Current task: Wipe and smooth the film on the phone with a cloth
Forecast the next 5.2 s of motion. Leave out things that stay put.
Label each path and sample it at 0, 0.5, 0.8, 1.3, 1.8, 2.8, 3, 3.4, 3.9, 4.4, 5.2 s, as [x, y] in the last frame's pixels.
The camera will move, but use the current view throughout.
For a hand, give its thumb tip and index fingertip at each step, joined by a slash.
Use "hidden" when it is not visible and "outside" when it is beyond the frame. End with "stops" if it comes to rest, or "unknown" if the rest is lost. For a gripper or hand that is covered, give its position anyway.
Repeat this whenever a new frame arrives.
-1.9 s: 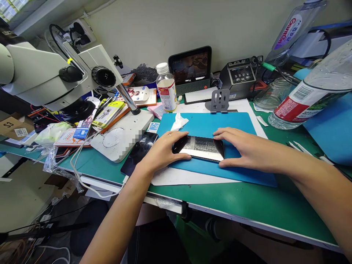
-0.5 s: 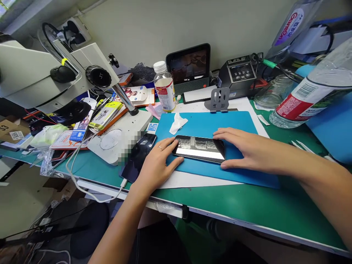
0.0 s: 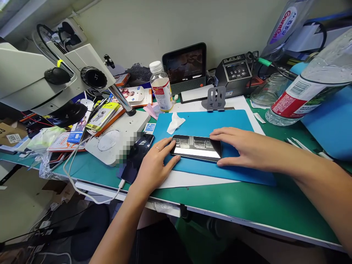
white cleaning cloth: [175, 122] [183, 121] [182, 121] [184, 147] [227, 155] [181, 142] [188, 138] [195, 144] [193, 142] [192, 137] [198, 146]
left hand: [177, 155]/[177, 141] [179, 125]/[179, 121] [172, 123]/[175, 124] [170, 146]/[178, 147] [216, 161]/[216, 157] [169, 148]/[176, 143] [176, 144]/[182, 139] [184, 155]/[190, 144] [182, 154]/[188, 143] [182, 151]/[185, 144] [187, 160]/[192, 147]
right hand: [215, 163]/[207, 140] [214, 138]/[207, 131] [214, 141]/[206, 133] [212, 142]/[205, 132] [217, 131]/[206, 125] [223, 131]/[207, 129] [224, 131]/[207, 130] stops

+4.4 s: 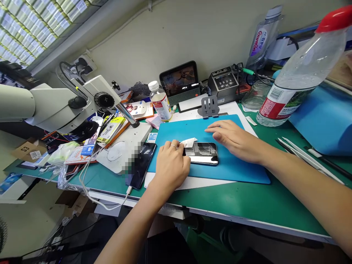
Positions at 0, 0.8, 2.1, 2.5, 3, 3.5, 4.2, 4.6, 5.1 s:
white cleaning cloth: [188, 143] [194, 151] [198, 146] [197, 143] [198, 144] [201, 150] [214, 147] [217, 146] [220, 157]
left hand: [180, 156]/[183, 149] [185, 164]/[189, 152] [192, 161]/[194, 151] [191, 159]/[193, 150] [194, 159]/[195, 150] [194, 163]/[196, 150] [210, 167]/[210, 156] [212, 166]/[212, 153] [211, 171]/[213, 155]

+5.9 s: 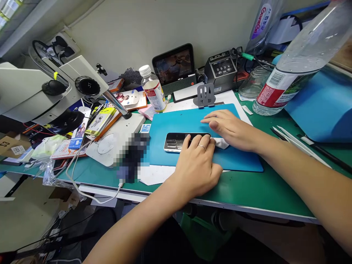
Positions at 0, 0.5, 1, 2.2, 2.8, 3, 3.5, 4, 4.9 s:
white cleaning cloth: [221, 143] [222, 158] [183, 148] [189, 135] [197, 134] [190, 137] [193, 136] [182, 134] [171, 137]
left hand: [213, 159]/[214, 142] [208, 182]/[213, 157] [176, 164]/[177, 146] [207, 154]/[194, 134] [221, 153]/[205, 133] [203, 152]/[198, 137] [202, 148]/[203, 137] [182, 149]/[186, 136] [180, 151]/[176, 138]
right hand: [209, 122]/[198, 128] [209, 123]/[199, 131] [206, 124]/[197, 128] [206, 122]/[195, 126] [207, 122]/[195, 125] [206, 121]/[195, 126] [206, 122]/[195, 126] [203, 126]/[197, 127] [202, 129]/[198, 127]

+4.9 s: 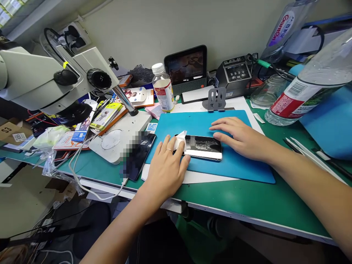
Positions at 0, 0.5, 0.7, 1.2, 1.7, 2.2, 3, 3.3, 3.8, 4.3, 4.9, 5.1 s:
white cleaning cloth: [180, 139] [180, 142] [183, 141] [182, 143] [179, 141] [188, 139] [195, 138] [194, 138] [196, 136] [209, 143] [209, 147] [198, 143]
left hand: [188, 155]/[184, 141] [188, 152]/[185, 140] [188, 152]/[186, 140] [188, 153]/[186, 141] [185, 151]/[183, 139] [197, 152]/[193, 142] [200, 154]/[197, 144] [199, 154]/[196, 143] [201, 153]/[198, 144] [218, 164]/[212, 155] [218, 167]/[213, 153] [204, 160]/[200, 148]
right hand: [214, 135]/[207, 132] [215, 133]/[207, 132] [216, 132]/[208, 132] [216, 133]/[207, 134] [215, 133]/[206, 135] [218, 132]/[208, 135] [219, 131]/[208, 135] [219, 132]/[208, 135] [220, 131]/[208, 135] [221, 131]/[208, 135] [215, 137]/[207, 135] [217, 135]/[208, 134]

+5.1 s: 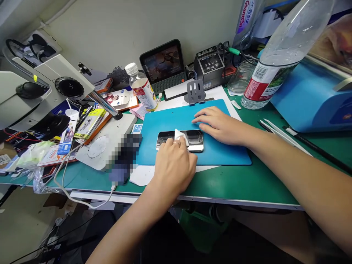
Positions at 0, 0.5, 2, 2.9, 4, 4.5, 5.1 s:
white cleaning cloth: [180, 136] [185, 131] [152, 141] [158, 138] [177, 132] [179, 136] [156, 134]
left hand: [186, 151]/[184, 141] [194, 142]/[189, 146] [160, 148]/[159, 139] [176, 149]/[168, 139] [189, 146]/[181, 138] [203, 148]/[189, 142] [173, 146]/[157, 140]

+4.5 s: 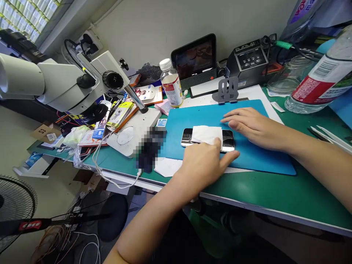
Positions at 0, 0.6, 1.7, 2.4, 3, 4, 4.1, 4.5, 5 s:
white cleaning cloth: [206, 136] [182, 131] [194, 140] [195, 134] [194, 136] [188, 140] [190, 143] [212, 134] [202, 139]
left hand: [235, 152]/[216, 143] [200, 145]/[182, 137] [221, 162]/[204, 135] [224, 154]/[203, 129] [222, 156]/[201, 132] [212, 161]/[197, 136] [221, 168]/[201, 139] [251, 162]/[222, 130] [240, 170]/[214, 137]
right hand: [227, 124]/[218, 126] [227, 123]/[218, 127] [225, 128]/[217, 128] [219, 152]/[208, 126] [227, 154]/[212, 125] [231, 125]/[215, 124] [230, 125]/[215, 124] [230, 122]/[218, 122] [230, 121]/[214, 121]

